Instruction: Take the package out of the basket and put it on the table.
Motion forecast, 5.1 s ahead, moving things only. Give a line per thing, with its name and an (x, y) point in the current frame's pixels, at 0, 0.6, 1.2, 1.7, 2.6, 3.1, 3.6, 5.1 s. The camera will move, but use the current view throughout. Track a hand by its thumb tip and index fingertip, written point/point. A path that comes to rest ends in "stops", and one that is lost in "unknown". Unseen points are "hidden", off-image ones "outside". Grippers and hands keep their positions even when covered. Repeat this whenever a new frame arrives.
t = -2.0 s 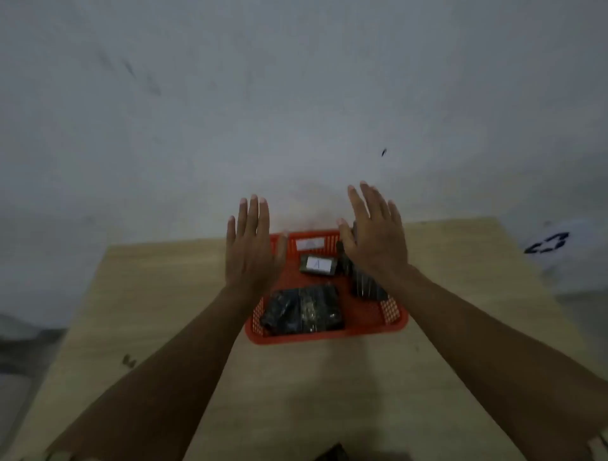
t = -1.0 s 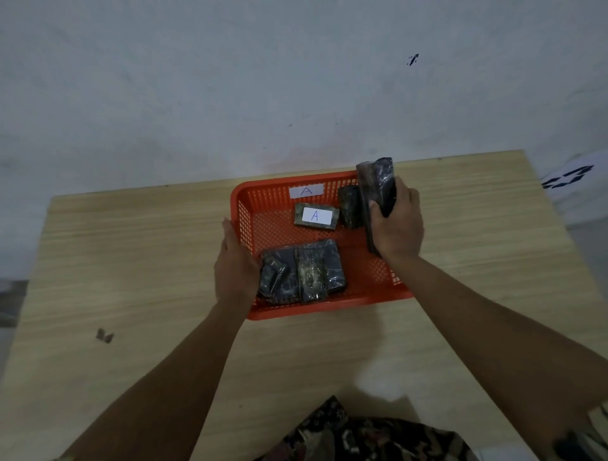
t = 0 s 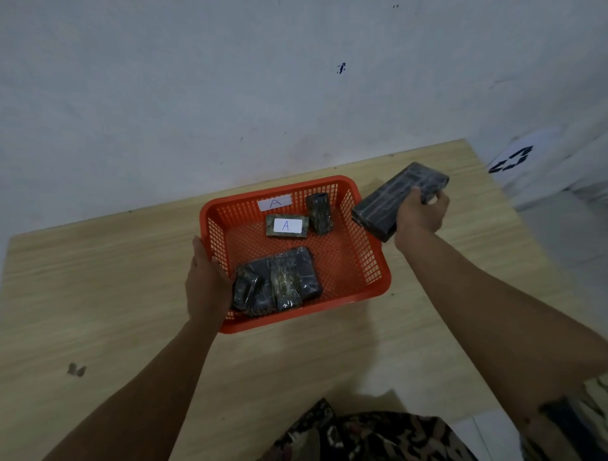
long black wrapped package: (400, 200) (387, 209) (404, 235) (403, 235) (405, 243) stops
small camouflage wrapped package: (285, 282) (285, 282) (285, 282) (285, 282) (296, 286) (318, 343) (328, 350) (336, 355)
small black wrapped package: (247, 288) (247, 288) (247, 288) (247, 288) (247, 288) (247, 288) (247, 288) (260, 374)
left hand: (216, 256)/(195, 237) (215, 257)/(193, 237) (214, 257)/(193, 237) (225, 259)/(209, 234) (280, 327)/(277, 312) (277, 326)/(274, 320) (280, 326)/(269, 320) (261, 365)/(257, 349)
right hand: (419, 188)/(437, 189) (383, 210)/(390, 187) (385, 241)/(392, 216) (381, 214)/(378, 218) (283, 277)/(292, 257) (321, 351)/(328, 333) (337, 372)/(333, 348) (311, 314)/(313, 307)

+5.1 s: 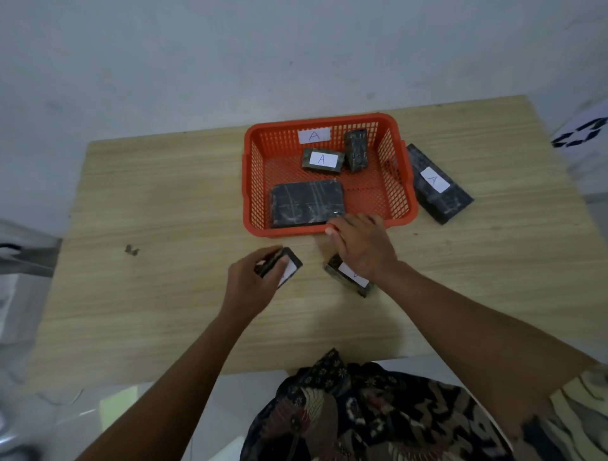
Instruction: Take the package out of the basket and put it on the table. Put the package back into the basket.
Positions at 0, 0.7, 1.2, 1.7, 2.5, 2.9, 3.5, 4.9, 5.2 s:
small black wrapped package: (280, 267) (275, 293) stops
wide flat black package: (307, 203) (307, 203) (307, 204) (355, 167) (422, 276) (420, 262) stops
left hand: (283, 258)/(281, 247) (299, 251)/(289, 229) (308, 234)/(294, 230) (308, 237)/(291, 236) (325, 234)/(301, 239) (328, 233)/(303, 241) (310, 144)/(304, 132) (303, 125)/(293, 128) (302, 125)/(293, 128)
right hand: (333, 228)/(336, 226) (324, 205)/(333, 206) (312, 213)/(328, 177) (360, 184)/(378, 172) (433, 314)/(440, 288) (407, 285)/(427, 270) (368, 144)/(374, 135) (353, 155)/(361, 136) (356, 166)/(360, 147)

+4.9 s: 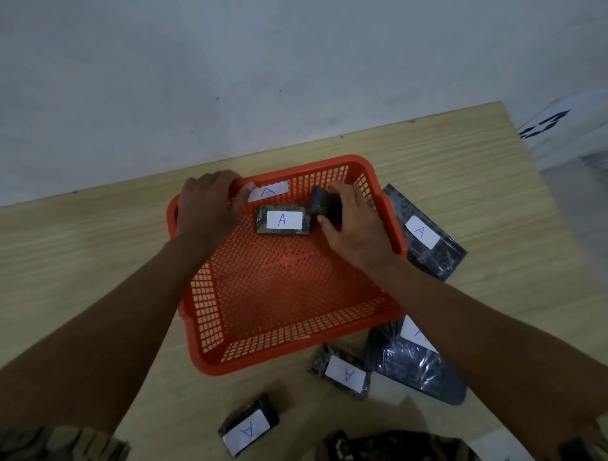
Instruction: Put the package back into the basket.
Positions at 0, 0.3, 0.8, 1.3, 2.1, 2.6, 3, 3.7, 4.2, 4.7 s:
small camouflage wrapped package: (341, 371) (341, 371) (341, 371) (341, 371) (341, 371) (341, 371) (341, 371) (341, 371) (324, 364) (368, 333)
left hand: (249, 184)/(236, 182) (249, 184)/(236, 182) (251, 184)/(236, 183) (249, 183)/(235, 183) (250, 184)/(235, 184) (248, 185)/(235, 184) (246, 186)/(236, 184) (298, 361)/(285, 325) (289, 359)/(269, 344) (289, 357)/(266, 341)
right hand: (322, 216)/(331, 190) (327, 225)/(329, 201) (331, 204)/(323, 186) (312, 200)/(324, 175) (336, 200)/(330, 181) (297, 231)/(291, 200) (288, 224)/(282, 197) (336, 340)/(337, 333) (320, 379)/(304, 344) (352, 339)/(381, 316)

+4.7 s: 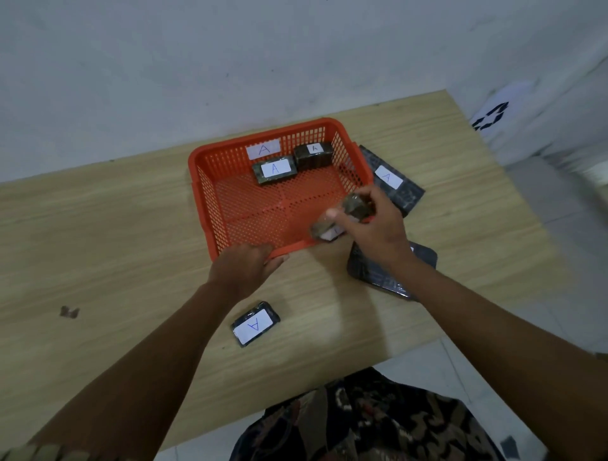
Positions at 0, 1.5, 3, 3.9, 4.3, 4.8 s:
small camouflage wrapped package: (342, 218) (317, 179) stops
small black wrapped package: (256, 323) (256, 323) (287, 198) (281, 212) (275, 190) (277, 188)
left hand: (285, 255)/(267, 253) (292, 256)/(274, 241) (303, 206)/(290, 181) (283, 214)/(291, 194) (284, 199)/(275, 174) (315, 193)/(309, 166)
right hand: (329, 212)/(349, 201) (336, 176)/(333, 155) (359, 159)/(350, 168) stops

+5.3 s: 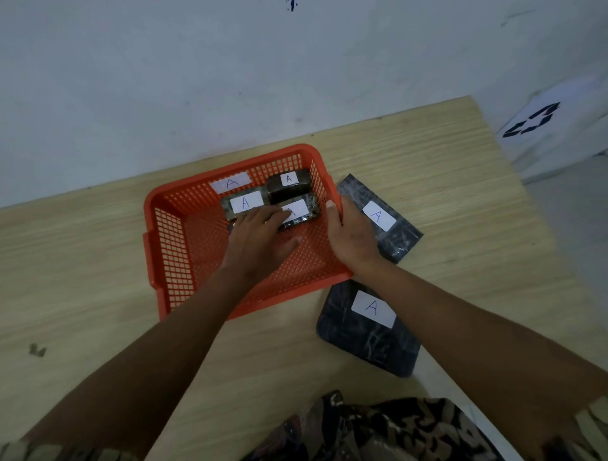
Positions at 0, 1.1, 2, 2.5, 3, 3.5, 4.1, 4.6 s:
long black wrapped package: (381, 219) (381, 219) (381, 219) (381, 219) (381, 219) (371, 216) (371, 237) (286, 171)
wide flat black package: (370, 326) (346, 351) (290, 258) stops
left hand: (298, 241)/(287, 212) (241, 310)/(229, 311) (242, 309)/(232, 306) (242, 307)/(232, 306) (244, 308)/(235, 310) (250, 308)/(239, 308) (263, 327)/(245, 307) (183, 267)/(170, 245)
right hand: (331, 200)/(327, 210) (330, 344)/(337, 303) (270, 246)/(262, 229) (275, 235)/(271, 223) (336, 211)/(332, 205) (371, 239)/(387, 225) (364, 246)/(397, 221) (298, 205)/(321, 167)

